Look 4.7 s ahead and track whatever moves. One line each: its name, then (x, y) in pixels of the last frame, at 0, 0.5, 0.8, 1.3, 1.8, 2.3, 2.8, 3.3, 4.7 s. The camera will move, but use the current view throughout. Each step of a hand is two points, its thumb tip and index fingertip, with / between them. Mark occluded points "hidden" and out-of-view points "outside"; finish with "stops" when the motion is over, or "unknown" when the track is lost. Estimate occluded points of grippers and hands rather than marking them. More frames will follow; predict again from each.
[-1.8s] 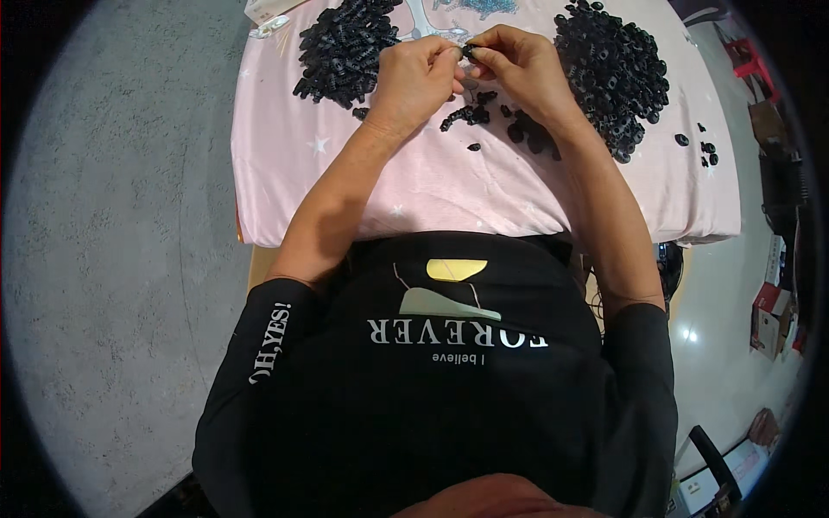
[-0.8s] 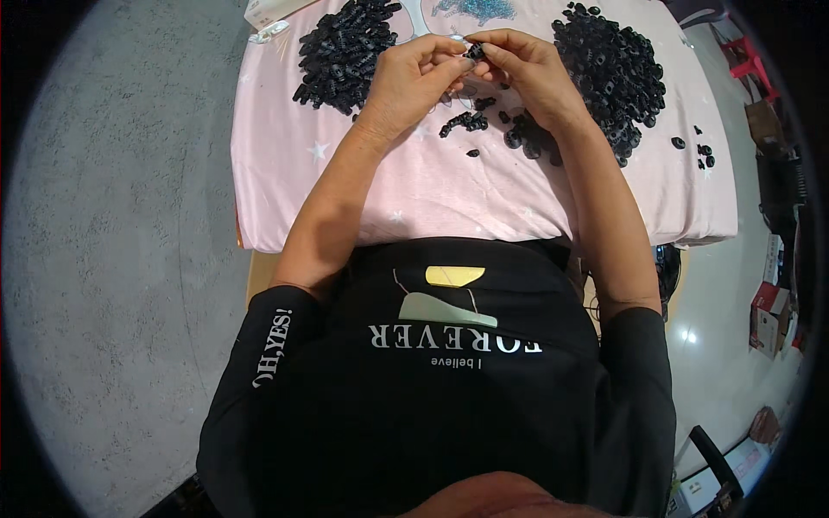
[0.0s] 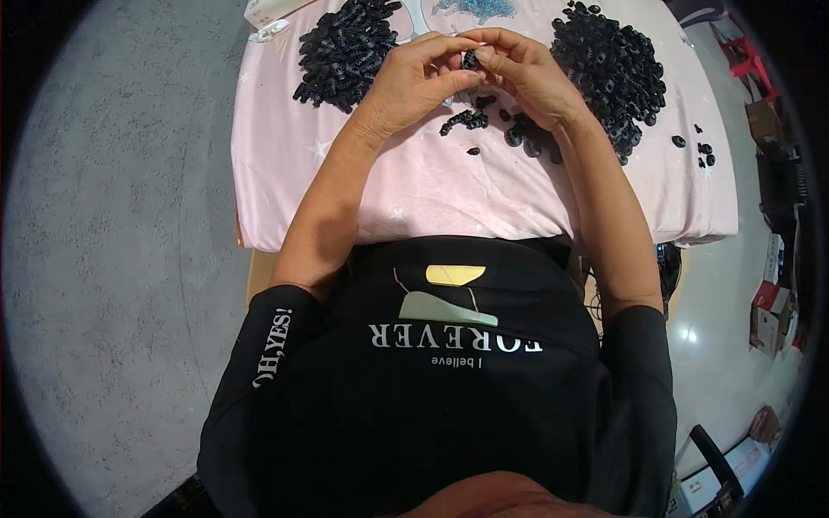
black oval plastic cord lock: (470, 60) (473, 62) (470, 61) (369, 43) hidden hidden hidden hidden hidden
black oval plastic cord lock shell: hidden hidden hidden hidden hidden hidden hidden (557, 24) (502, 49)
left hand: (472, 80)/(478, 51) (482, 82)/(479, 53) (476, 77)/(473, 52) (385, 46)/(373, 32) (447, 67)/(453, 56) (452, 72)/(454, 65) (482, 84)/(491, 79) (474, 81)/(476, 74) (448, 65)/(450, 58)
right hand: (479, 52)/(464, 39) (475, 57)/(458, 42) (475, 56)/(458, 37) (546, 22)/(537, 11) (520, 38)/(510, 32) (522, 34)/(509, 28) (576, 13)/(562, 9) (564, 23)/(566, 22) (507, 56)/(494, 39)

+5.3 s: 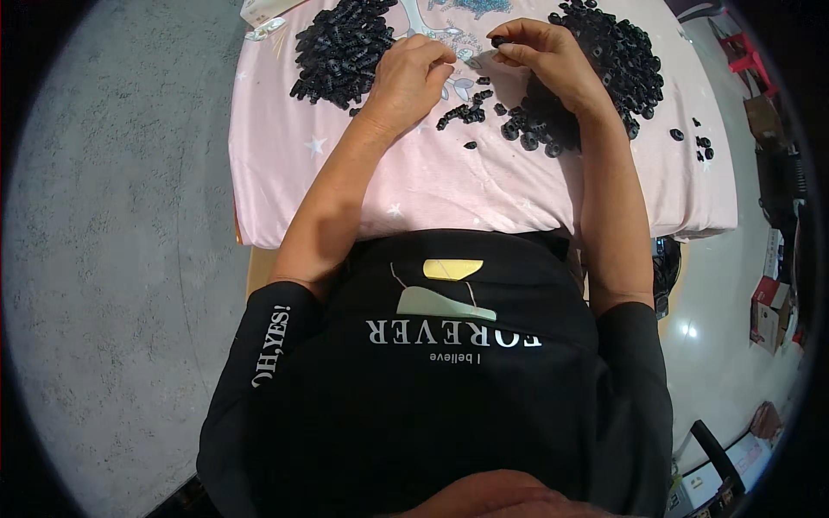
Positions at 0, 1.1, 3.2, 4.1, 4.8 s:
black oval plastic cord lock shell: (499, 41) (518, 20) (518, 22) (509, 29) (504, 28)
left hand: (447, 66)/(449, 58) (431, 55)/(436, 50) (445, 57)/(459, 46) (446, 61)/(448, 55) (447, 52)/(451, 39)
right hand: (502, 47)/(490, 36) (522, 19)/(512, 15) (525, 20)/(514, 14) (516, 27)/(505, 22) (510, 30)/(500, 23)

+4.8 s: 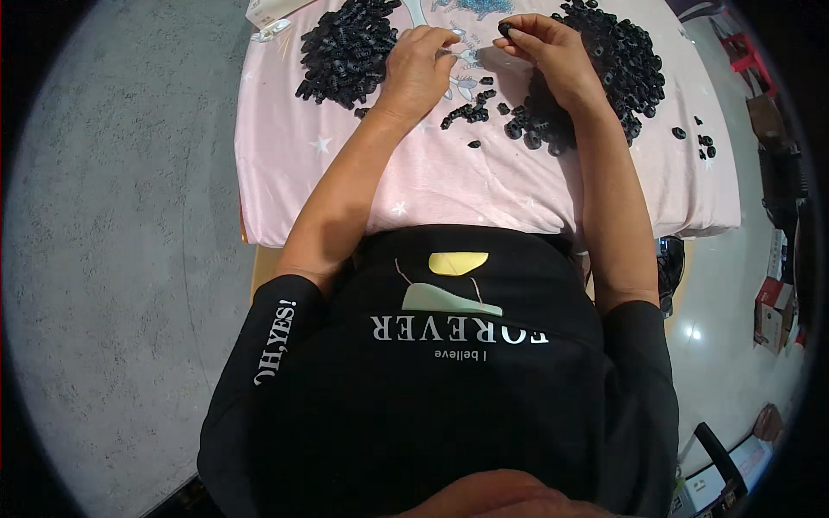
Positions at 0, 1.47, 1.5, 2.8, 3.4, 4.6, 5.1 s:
black oval plastic cord lock shell: (505, 28) (510, 26) (510, 25) (509, 32) (512, 25) (486, 50) (484, 51)
left hand: (450, 53)/(454, 40) (466, 72)/(468, 65) (468, 73)/(470, 65) (470, 67)/(475, 61) (446, 64)/(448, 56) (464, 55)/(464, 48) (466, 57)/(466, 51)
right hand: (511, 31)/(502, 24) (513, 30)/(506, 24) (515, 30)/(507, 23) (516, 29)/(500, 21) (518, 25)/(510, 20) (494, 48)/(481, 42) (493, 49)/(480, 46)

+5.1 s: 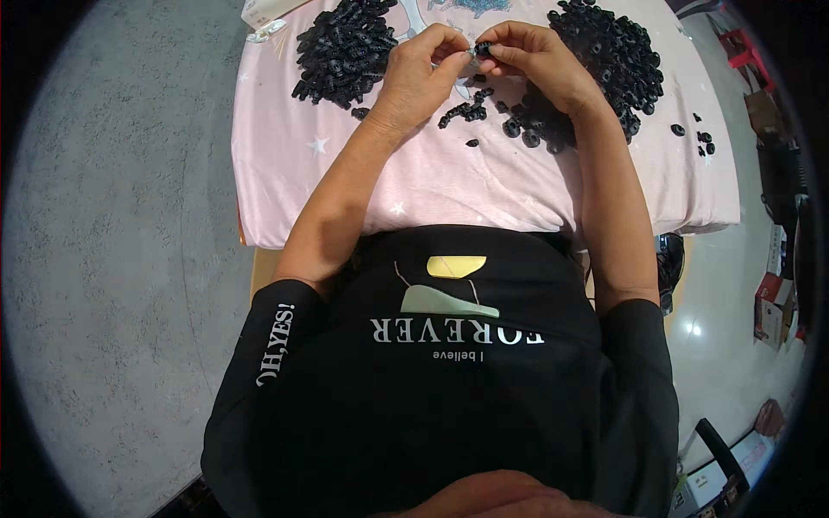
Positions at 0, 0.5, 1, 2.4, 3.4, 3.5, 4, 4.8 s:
black oval plastic cord lock shell: (482, 49) (482, 50) (479, 52) (489, 40) (477, 47) (476, 47) (472, 44) (464, 44)
small black plastic plunger: (479, 78) (479, 78) (479, 78) hidden (469, 47) (468, 47) (467, 45) hidden
left hand: (464, 55)/(464, 50) (466, 58)/(463, 50) (469, 57)/(468, 52) (463, 60)/(470, 49) (462, 48)/(466, 42) (461, 48)/(465, 42) (460, 46)/(464, 44) (453, 42)/(456, 41)
right hand: (491, 47)/(478, 44) (490, 49)/(476, 44) (487, 50)/(474, 46) (498, 38)/(487, 35) (486, 45)/(474, 40) (484, 45)/(473, 40) (480, 42)/(470, 38) (471, 41)/(463, 36)

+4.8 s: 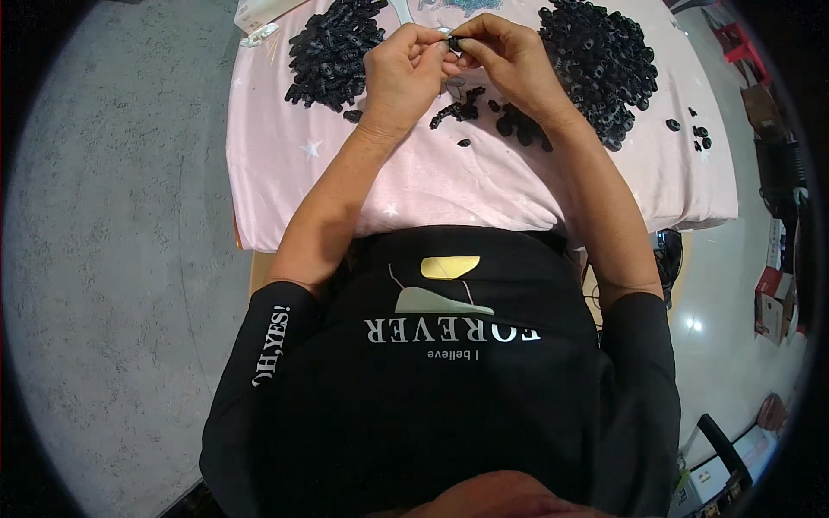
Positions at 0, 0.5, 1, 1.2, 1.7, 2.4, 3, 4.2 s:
black oval plastic cord lock shell: (455, 44) (464, 40) (464, 48) (465, 50) (461, 46) (353, 40) hidden hidden
left hand: (443, 43)/(446, 41) (456, 48)/(457, 39) (472, 66)/(474, 39) (472, 68)/(471, 41) (468, 58)/(462, 37) (365, 38)/(360, 26) (475, 93)/(469, 86) (488, 105)/(492, 94)
right hand: (462, 41)/(454, 37) (474, 36)/(458, 26) (470, 41)/(456, 26) (471, 42)/(456, 27) (473, 38)/(459, 25) (503, 25)/(495, 23) (499, 26)/(492, 25) (547, 11)/(538, 5)

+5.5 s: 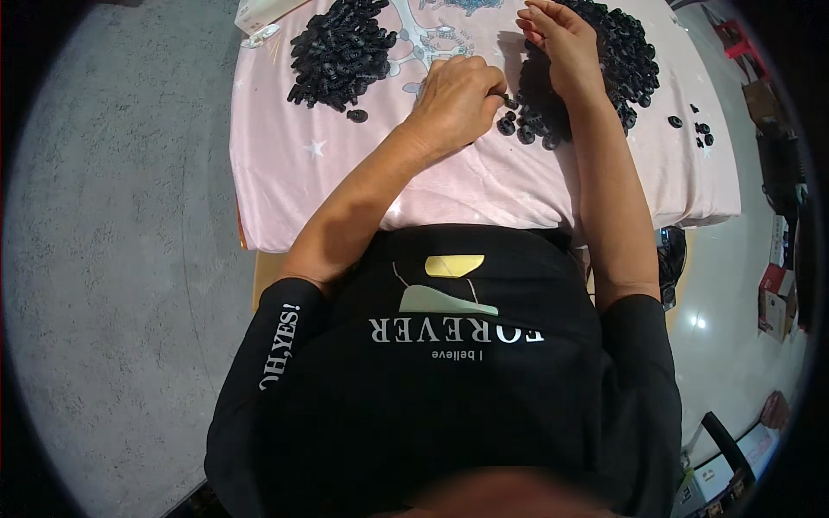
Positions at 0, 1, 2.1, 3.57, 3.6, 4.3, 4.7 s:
black oval plastic cord lock shell: (506, 126) (506, 126) (506, 126) (503, 120) (504, 120) (467, 54) (480, 31)
left hand: (499, 97)/(495, 90) (456, 60)/(457, 52) (459, 61)/(461, 53) (503, 131)/(499, 112) (503, 131)/(499, 111) (472, 68)/(465, 46) (429, 48)/(429, 39)
right hand: (529, 10)/(525, 7) (474, 54)/(469, 48) (476, 59)/(471, 50) (511, 20)/(498, 16) (510, 20)/(497, 16) (472, 49)/(470, 57) (483, 33)/(478, 36)

